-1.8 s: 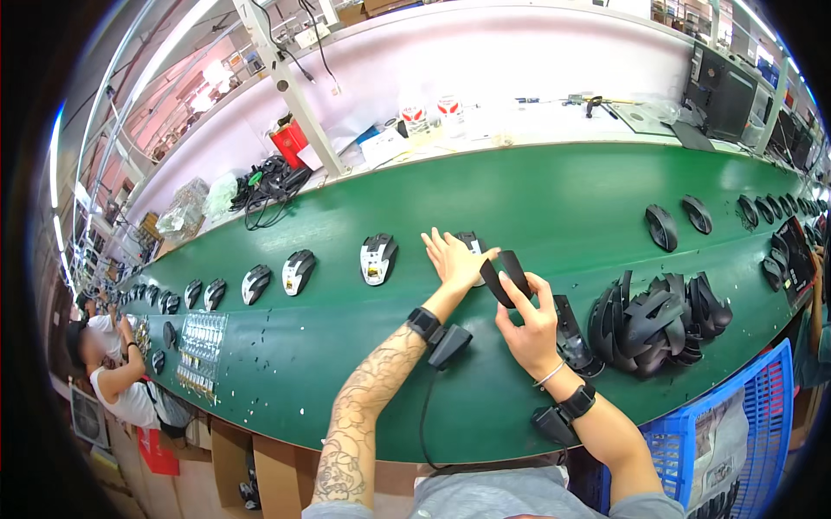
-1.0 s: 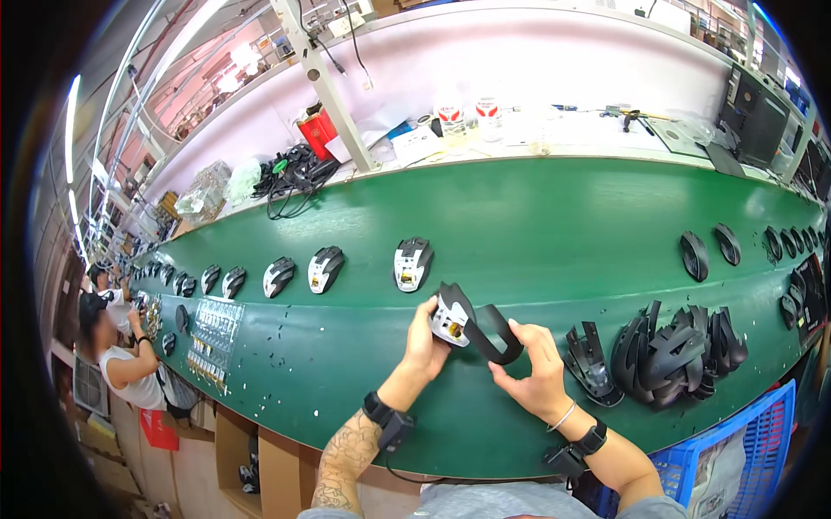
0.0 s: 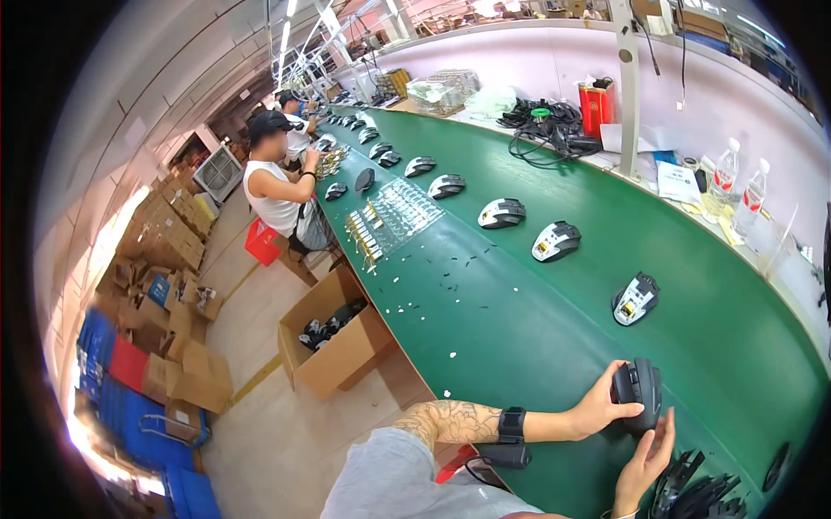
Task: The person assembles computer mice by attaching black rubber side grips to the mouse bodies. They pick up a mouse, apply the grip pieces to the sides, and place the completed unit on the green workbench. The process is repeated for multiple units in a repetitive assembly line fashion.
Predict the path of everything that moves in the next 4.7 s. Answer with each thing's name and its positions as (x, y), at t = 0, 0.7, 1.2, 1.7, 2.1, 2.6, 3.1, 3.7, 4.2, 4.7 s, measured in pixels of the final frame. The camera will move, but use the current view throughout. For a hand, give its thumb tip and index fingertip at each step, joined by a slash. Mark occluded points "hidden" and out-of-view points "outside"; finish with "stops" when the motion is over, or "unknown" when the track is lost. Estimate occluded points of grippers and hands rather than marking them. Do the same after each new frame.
computer mouse body: (636, 396) (628, 391) (609, 393) (658, 381) (691, 361) (707, 374) stops
computer mouse body: (635, 298) (635, 298) (635, 298) (635, 298) (635, 298) (635, 298) (635, 298) (635, 298) (644, 335) (640, 397)
black mouse top cover: (640, 394) (632, 389) (613, 393) (661, 382) (693, 363) (709, 373) stops
black mouse top cover: (673, 488) (673, 488) (673, 488) (681, 463) (684, 461) (649, 467) (632, 424) (665, 424) (665, 418) (631, 404)
left hand: (640, 407)/(636, 363) (634, 397)/(635, 370) (604, 347)/(622, 367) (674, 347)/(670, 342) (711, 331)/(712, 316) (647, 438)/(671, 414) (642, 397)/(642, 410) (676, 336)/(670, 313) (653, 334)/(633, 311) (625, 374)/(621, 367)
right hand: (648, 430)/(666, 410) (648, 420)/(635, 433) (622, 428)/(620, 439) (677, 461)/(705, 448) (681, 460)/(707, 449) (655, 457)/(689, 418) (622, 451)/(679, 414) (643, 437)/(680, 417) (647, 434)/(674, 414) (613, 434)/(657, 416)

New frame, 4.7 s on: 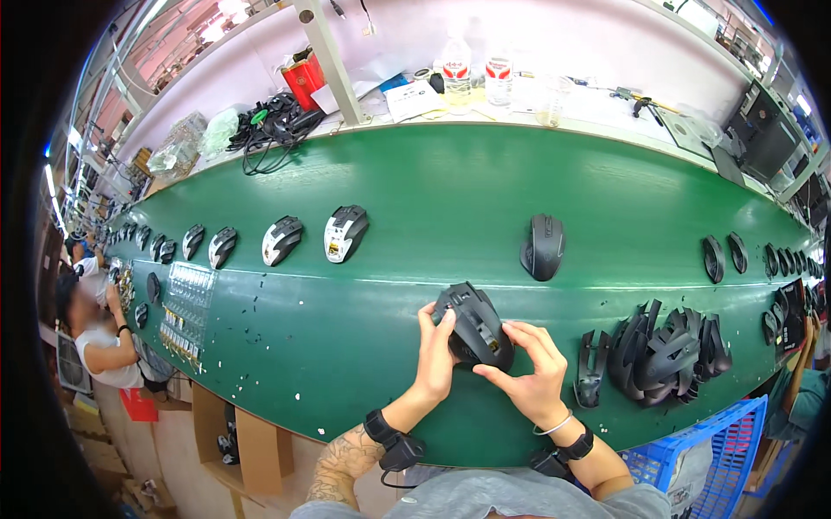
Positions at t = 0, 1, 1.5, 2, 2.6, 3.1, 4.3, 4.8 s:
computer mouse body: (471, 326) (467, 323) (467, 328) (480, 245) (548, 257) stops
black mouse top cover: (479, 328) (470, 319) (470, 324) (483, 244) (549, 256) stops
left hand: (448, 310)/(444, 303) (464, 329)/(457, 304) (432, 305)/(459, 302) (471, 204)/(474, 216) (628, 452)/(683, 463) (562, 419)/(608, 447) (513, 383)/(509, 401) (448, 401)/(447, 419)
right hand: (480, 368)/(509, 325) (503, 342)/(502, 352) (501, 346)/(502, 356) (564, 333)/(583, 310) (569, 344)/(588, 321) (558, 346)/(571, 316) (571, 350)/(579, 316) (574, 353)/(572, 319)

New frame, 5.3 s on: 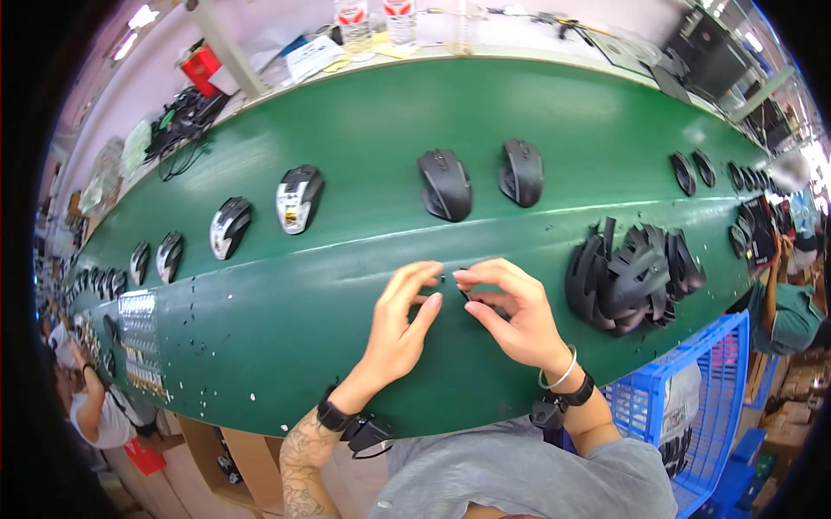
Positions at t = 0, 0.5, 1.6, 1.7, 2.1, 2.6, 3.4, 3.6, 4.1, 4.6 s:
computer mouse body: (299, 199) (299, 199) (314, 190) (311, 193) (345, 233) (394, 268) (414, 279) (420, 278) (436, 281) (400, 288)
black mouse top cover: (470, 296) (444, 313) (470, 271) (464, 277) (464, 274) (463, 273) (428, 286) (428, 282) (437, 281) (401, 283)
left hand: (441, 299)/(440, 270) (422, 292)/(427, 302) (326, 186)/(289, 177) (328, 197)/(287, 185) (327, 222)/(343, 215) (422, 317)/(382, 238) (450, 313)/(405, 257) (456, 313)/(409, 258) (441, 315)/(422, 266) (413, 292)/(384, 267)
right hand: (476, 304)/(460, 275) (457, 310)/(471, 250) (464, 299)/(465, 257) (459, 301)/(458, 265) (467, 296)/(469, 252) (464, 301)/(485, 243) (438, 323)/(462, 267) (437, 321)/(462, 267) (445, 313)/(465, 263) (441, 309)/(451, 266)

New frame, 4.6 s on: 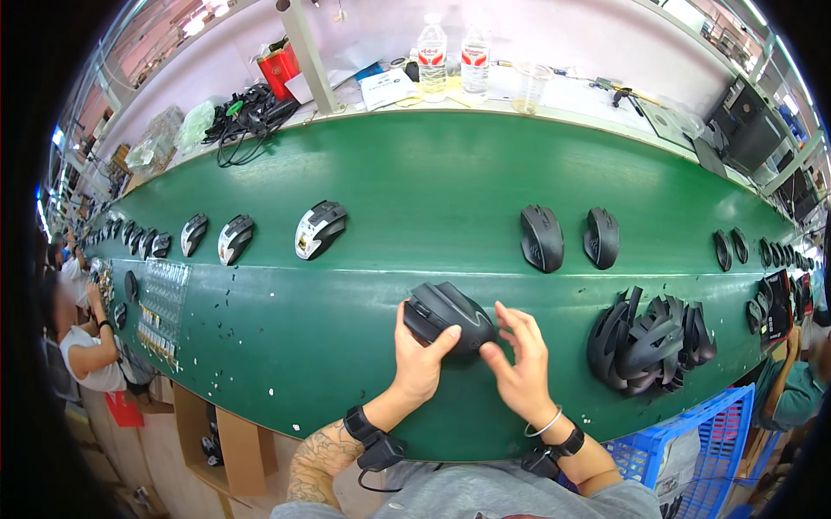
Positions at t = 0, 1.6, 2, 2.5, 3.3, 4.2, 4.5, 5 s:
computer mouse body: (449, 320) (480, 302) (471, 246) (481, 240) stops
black mouse top cover: (453, 317) (482, 300) (473, 245) (482, 238) stops
black mouse top cover: hidden hidden (614, 322) (608, 322) (470, 332) (462, 329) (459, 332) (476, 321)
left hand: (456, 327)/(433, 300) (462, 317)/(469, 334) (439, 244)/(431, 261) (435, 273)/(425, 264) (437, 294)/(454, 305) (446, 326)/(444, 324) (440, 308)/(444, 304) (442, 243)/(429, 222)
right hand: (479, 346)/(494, 310) (508, 316)/(489, 328) (595, 340)/(609, 319) (603, 334)/(605, 317) (495, 334)/(501, 313) (459, 353)/(470, 301) (468, 353)/(466, 312) (481, 345)/(474, 318)

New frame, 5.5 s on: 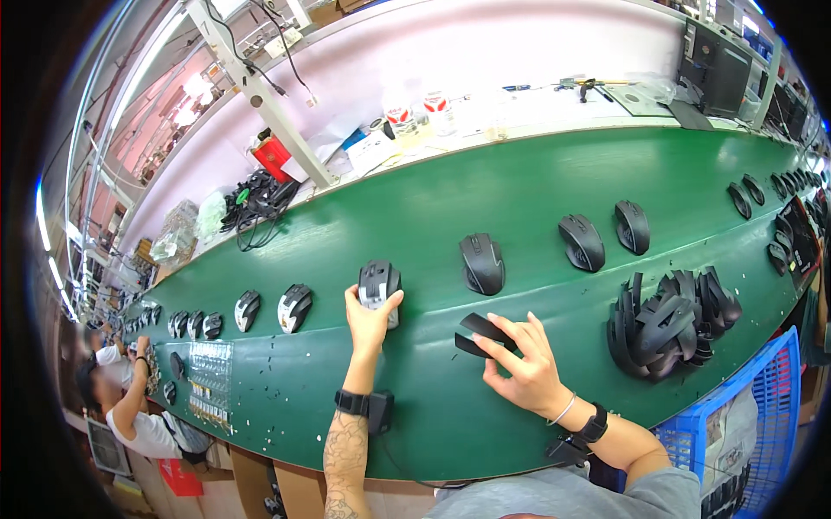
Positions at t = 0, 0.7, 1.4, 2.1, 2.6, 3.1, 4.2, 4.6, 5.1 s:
computer mouse body: (379, 291) (411, 347) (424, 351) (423, 344) (423, 340) (431, 347) (439, 338) (449, 296) (442, 272)
black mouse top cover: (484, 337) (429, 349) (432, 349) (430, 342) (429, 338) (436, 346) (441, 332) (451, 293) (443, 271)
left hand: (398, 293)/(375, 287) (423, 344)/(450, 328) (473, 364)/(444, 340) (456, 359)/(433, 336) (443, 356)/(429, 334) (406, 340)/(432, 336) (466, 362)/(486, 372) (439, 312)/(448, 334) (427, 291)/(418, 292)
right hand: (497, 360)/(480, 335) (469, 379)/(484, 341) (471, 380)/(473, 344) (473, 383)/(480, 340) (484, 355)/(488, 367) (490, 350)/(489, 359) (505, 331)/(491, 349) (532, 333)/(537, 314) (607, 340)/(604, 313)

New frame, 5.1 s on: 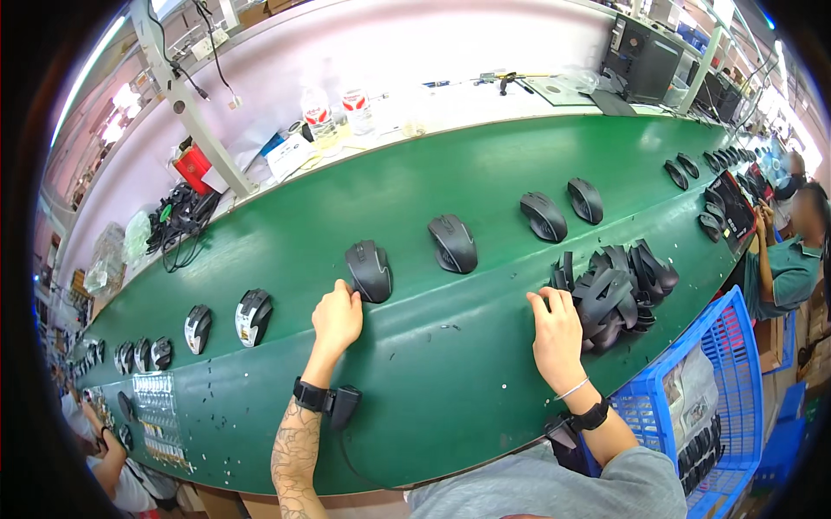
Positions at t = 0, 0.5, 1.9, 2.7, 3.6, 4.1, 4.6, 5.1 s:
computer mouse body: (253, 317) (253, 317) (253, 317) (341, 342) (373, 343) (367, 346) (374, 349) (386, 333)
black mouse top cover: (556, 291) (497, 340) (420, 329) (421, 326) (401, 345) (384, 349) (389, 355) (397, 332)
left hand: (356, 293)/(347, 296) (442, 343)/(442, 330) (285, 310)/(246, 288) (316, 336)/(341, 322) (402, 359)/(380, 335) (390, 360)/(362, 340) (332, 345)/(362, 340) (399, 357)/(422, 362)
right hand: (545, 318)/(537, 293) (511, 343)/(495, 296) (434, 352)/(416, 326) (431, 355)/(416, 320) (418, 379)/(412, 332) (424, 353)/(426, 356) (423, 350)/(423, 358) (441, 326)/(428, 347)

